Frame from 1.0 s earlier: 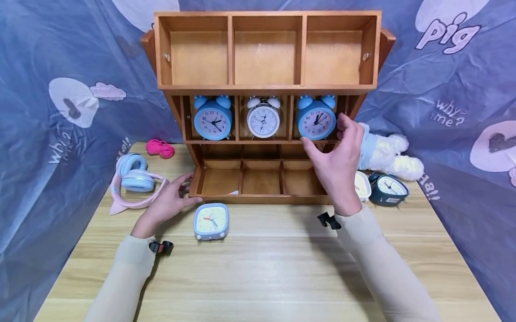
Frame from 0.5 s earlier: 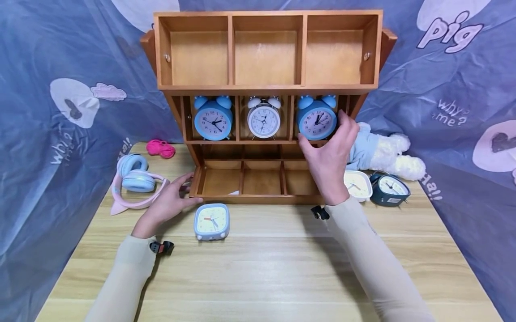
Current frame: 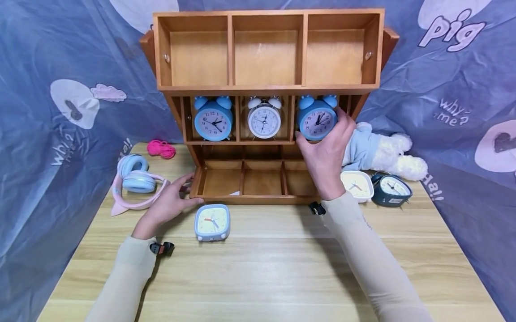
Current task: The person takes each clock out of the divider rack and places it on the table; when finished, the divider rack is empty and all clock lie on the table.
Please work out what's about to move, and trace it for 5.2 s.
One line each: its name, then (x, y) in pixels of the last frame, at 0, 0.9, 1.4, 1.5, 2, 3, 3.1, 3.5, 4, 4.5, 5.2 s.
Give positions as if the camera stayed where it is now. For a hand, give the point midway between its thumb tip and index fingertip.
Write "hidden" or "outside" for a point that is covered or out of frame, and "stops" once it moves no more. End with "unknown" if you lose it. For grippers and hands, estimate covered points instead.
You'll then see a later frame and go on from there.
blue twin-bell alarm clock: (317, 120) (319, 120) (321, 120) (321, 120) (320, 125) (308, 152) (307, 155) (301, 166) (289, 184) (276, 200) (266, 217)
right hand: (324, 118) (324, 116) (327, 115) (327, 116) (326, 120) (312, 149) (311, 152) (306, 164) (293, 182) (280, 200) (269, 218)

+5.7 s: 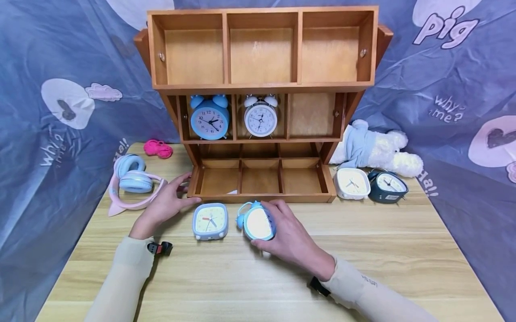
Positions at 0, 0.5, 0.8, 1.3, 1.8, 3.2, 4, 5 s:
right hand: (262, 224) (261, 225) (261, 225) (261, 225) (261, 226) (264, 205) (275, 148) (266, 114)

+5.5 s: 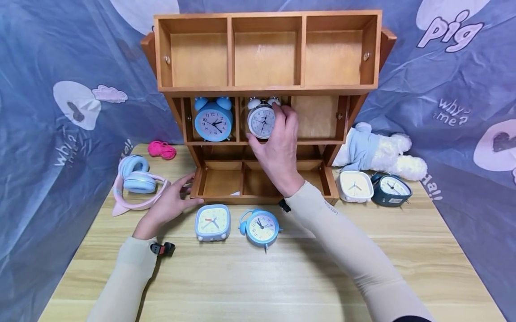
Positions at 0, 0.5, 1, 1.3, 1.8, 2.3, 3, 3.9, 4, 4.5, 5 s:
white twin-bell alarm clock: (263, 121) (263, 121) (263, 121) (264, 121) (263, 121) (263, 120) (264, 126) (275, 141) (276, 144) (283, 159) (290, 176)
right hand: (264, 117) (264, 118) (265, 117) (265, 118) (266, 118) (266, 117) (266, 122) (279, 139) (280, 142) (288, 159) (295, 177)

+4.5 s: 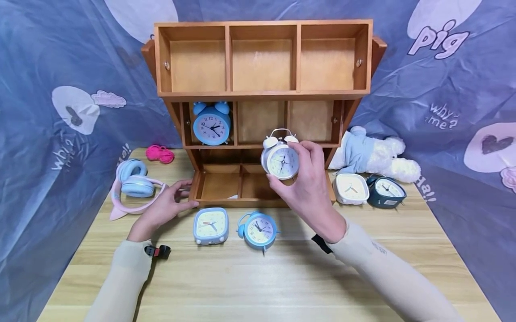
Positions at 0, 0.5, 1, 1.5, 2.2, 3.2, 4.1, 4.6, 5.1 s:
white twin-bell alarm clock: (281, 161) (288, 178) (289, 193) (294, 210) (296, 223) (296, 227) (297, 228) (294, 227) (291, 231)
right hand: (285, 161) (292, 179) (293, 193) (300, 211) (300, 224) (300, 227) (299, 228) (296, 222) (288, 212)

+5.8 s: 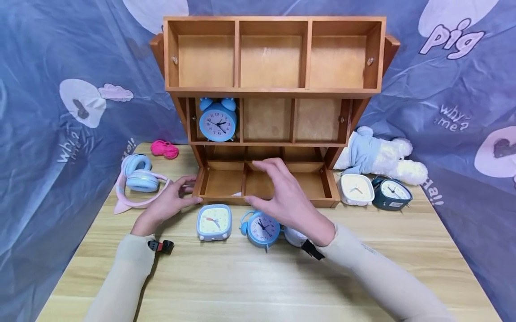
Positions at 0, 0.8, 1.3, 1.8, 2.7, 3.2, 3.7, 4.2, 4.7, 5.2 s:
blue twin-bell alarm clock: (218, 123) (218, 123) (217, 122) (218, 122) (216, 123) (215, 125) (218, 132) (221, 137) (243, 152) (275, 170)
right hand: (253, 181) (215, 127) (205, 115) (209, 114) (207, 114) (205, 116) (209, 124) (213, 131) (235, 144) (272, 164)

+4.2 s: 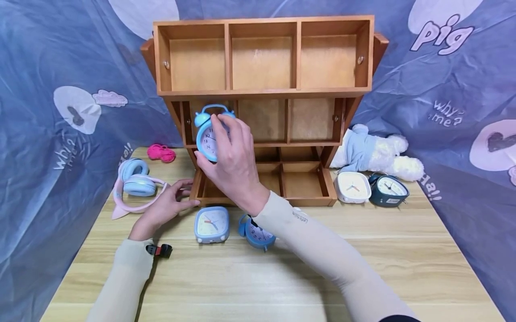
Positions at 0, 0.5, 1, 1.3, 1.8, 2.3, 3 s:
blue twin-bell alarm clock: (216, 140) (238, 154) (271, 170) (291, 177) (326, 196) (333, 219) (332, 227)
right hand: (207, 133) (229, 146) (266, 165) (289, 173) (327, 193) (335, 216) (332, 225)

